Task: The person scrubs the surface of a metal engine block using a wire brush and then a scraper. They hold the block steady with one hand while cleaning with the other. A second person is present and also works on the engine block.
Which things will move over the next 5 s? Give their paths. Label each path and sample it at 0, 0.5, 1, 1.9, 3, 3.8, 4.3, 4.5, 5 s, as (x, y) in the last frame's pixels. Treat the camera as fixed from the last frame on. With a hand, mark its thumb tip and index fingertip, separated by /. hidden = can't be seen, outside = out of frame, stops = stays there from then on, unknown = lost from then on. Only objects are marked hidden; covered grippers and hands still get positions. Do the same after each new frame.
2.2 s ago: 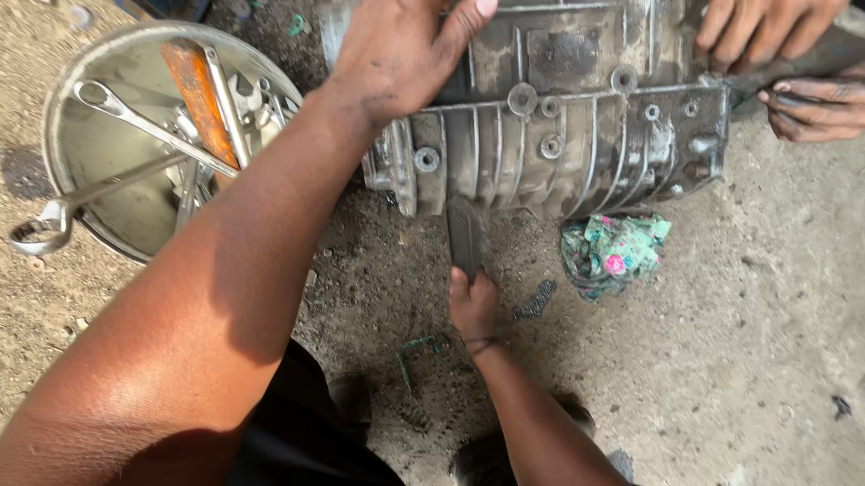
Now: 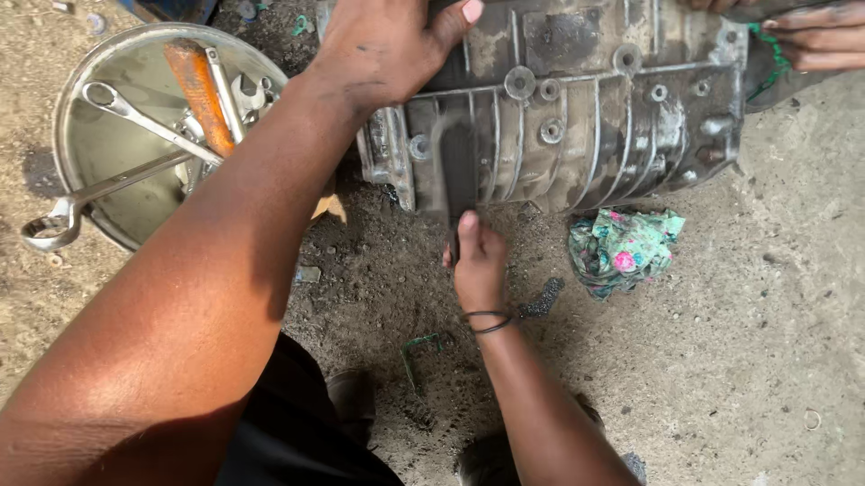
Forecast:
black wire brush: (458, 182) (459, 235) (462, 247) (461, 225) (540, 162) outside (578, 136) (630, 150) (601, 146)
right hand: (474, 230)/(458, 255) (473, 248)/(458, 268) (474, 250)/(459, 264) (470, 236)/(449, 259) (528, 243)/(571, 189) (512, 63)/outside (592, 231)/(629, 174) (628, 234)/(665, 183) (612, 232)/(645, 182)

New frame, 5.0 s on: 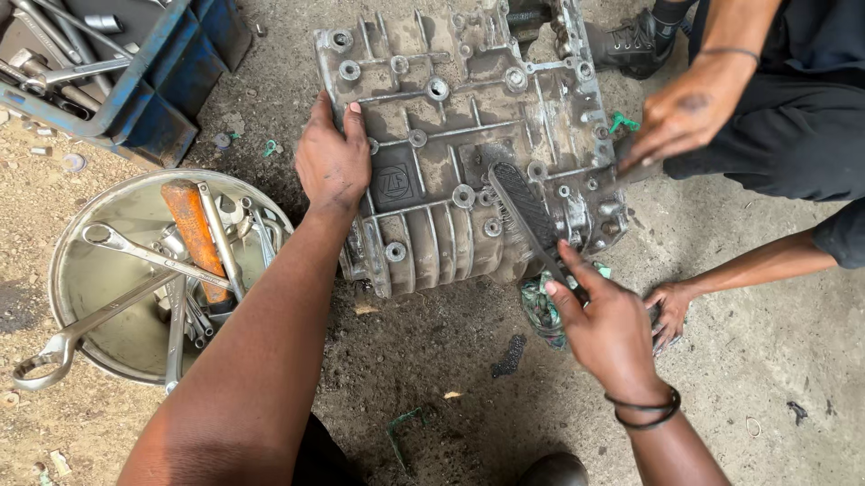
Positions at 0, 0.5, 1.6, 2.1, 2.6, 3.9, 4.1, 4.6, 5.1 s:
black wire brush: (527, 219) (522, 184) (568, 172) (566, 118) (574, 117) (573, 122) (593, 223) (565, 225) (560, 250)
left hand: (351, 106)/(321, 91) (349, 108)/(320, 94) (504, 184)/(474, 120) (500, 188)/(481, 133) (502, 188)/(480, 133) (500, 188)/(478, 130) (501, 188)/(481, 130) (495, 185)/(479, 131) (477, 169)/(474, 125)
right hand: (550, 283)/(565, 241) (554, 213)/(580, 201) (574, 230)/(591, 188) (572, 191)/(590, 153) (575, 178)/(595, 140) (575, 191)/(594, 155) (593, 269)/(613, 231) (554, 281)/(580, 238) (546, 298)/(571, 261)

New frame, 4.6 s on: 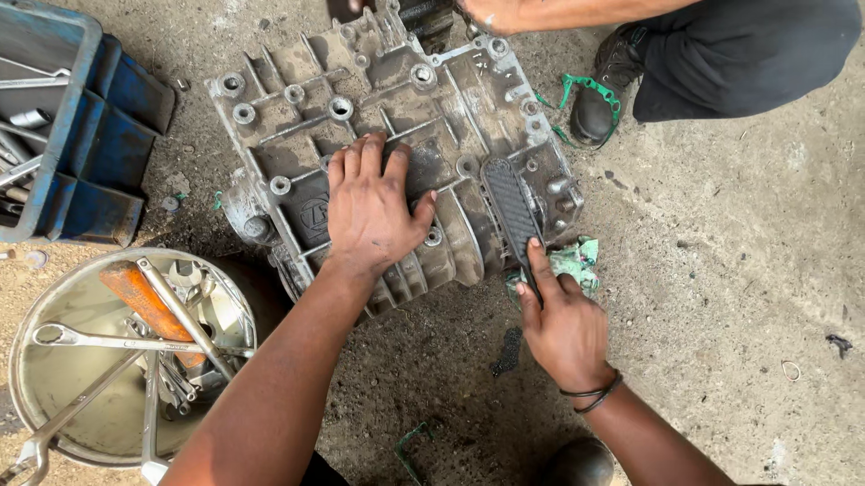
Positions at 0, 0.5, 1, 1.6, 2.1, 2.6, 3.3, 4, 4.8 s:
black wire brush: (515, 219) (519, 245) (513, 240) (482, 177) (490, 197) (488, 199) (484, 174) (543, 248) (507, 162)
left hand: (428, 197)/(398, 146) (406, 185)/(390, 142) (399, 182)/(383, 145) (390, 186)/(386, 145) (389, 179)/(374, 139) (381, 172)/(369, 138) stops
right hand: (518, 280)/(534, 229) (515, 298)/(532, 254) (509, 298)/(527, 251) (497, 250)/(509, 201) (501, 271)/(517, 226) (495, 277)/(514, 230) (495, 258)/(516, 217) (535, 299)/(553, 263) (531, 258)/(535, 206)

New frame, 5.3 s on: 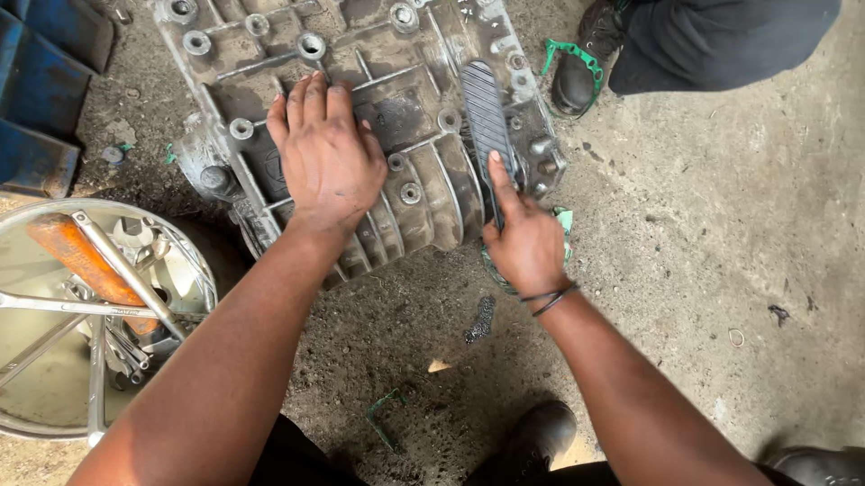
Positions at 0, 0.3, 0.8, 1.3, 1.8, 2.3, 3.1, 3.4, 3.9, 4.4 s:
black wire brush: (488, 127) (511, 243) (532, 175) (534, 209) (515, 169) (572, 137) (525, 187) (481, 181) (480, 234) (465, 192)
left hand: (358, 128)/(335, 85) (359, 130)/(334, 86) (354, 128)/(328, 84) (357, 128)/(331, 85) (412, 156)/(390, 102) (423, 182)/(389, 116) (418, 170)/(382, 115) (417, 173)/(384, 118) (423, 172)/(393, 118) (414, 174)/(387, 124)
right hand: (495, 231)/(504, 172) (516, 300)/(538, 257) (534, 249)/(555, 201) (560, 285)/(557, 223) (543, 258)/(538, 186) (582, 209)/(612, 163) (536, 253)/(543, 253) (488, 232)/(488, 240) (472, 264)/(471, 275) (476, 242)/(470, 264)

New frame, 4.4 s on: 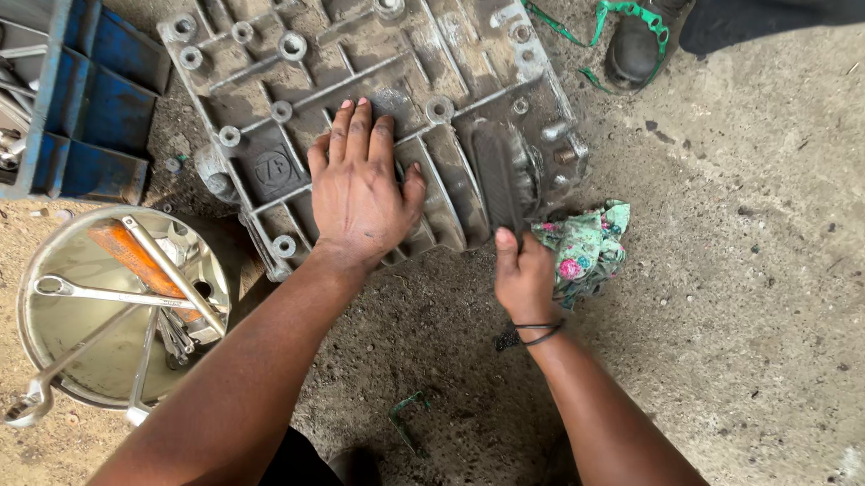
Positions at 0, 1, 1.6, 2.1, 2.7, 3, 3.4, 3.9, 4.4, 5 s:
black wire brush: (497, 182) (511, 249) (495, 189) (540, 258) (512, 233) (508, 244) (531, 260) (546, 204) (543, 191) (526, 244)
left hand: (410, 169)/(379, 117) (408, 159)/(379, 113) (406, 154)/(379, 110) (402, 150)/(376, 109) (401, 153)/(375, 115) (398, 159)/(373, 118) (410, 164)/(386, 123) (417, 166)/(393, 117) stops
right hand: (506, 240)/(505, 263) (508, 264)/(503, 292) (512, 249)/(506, 280) (536, 278)/(534, 292) (529, 233)/(506, 265) (528, 241)/(513, 275) (548, 257)/(530, 291) (562, 220)/(534, 258) (559, 214)/(534, 246) (544, 237)/(518, 274)

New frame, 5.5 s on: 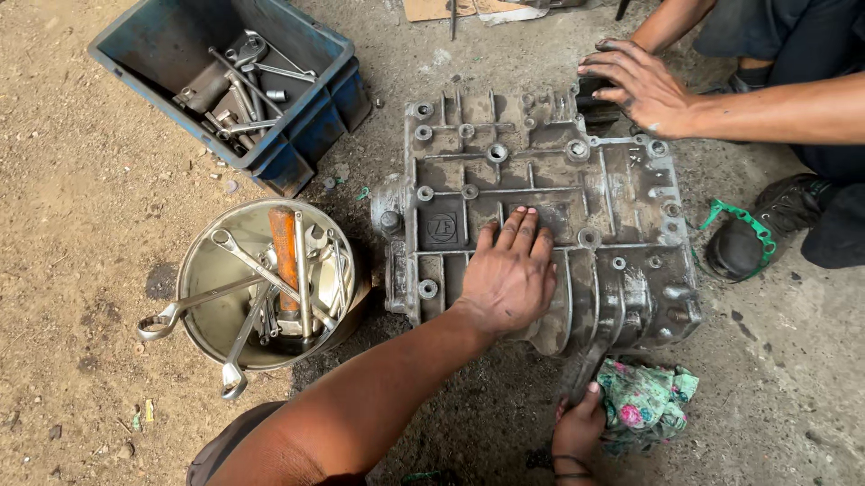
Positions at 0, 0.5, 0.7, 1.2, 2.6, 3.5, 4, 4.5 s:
black wire brush: (582, 374) (580, 354) (575, 357) (556, 374) (582, 340) (656, 293) (688, 346) (654, 395)
right hand: (602, 376)/(567, 402) (598, 368)/(580, 394) (597, 357)/(578, 383) (574, 375)/(553, 405) (603, 365)/(578, 379) (644, 334)/(634, 352) (561, 66)/(535, 29) (507, 61)/(467, 46)

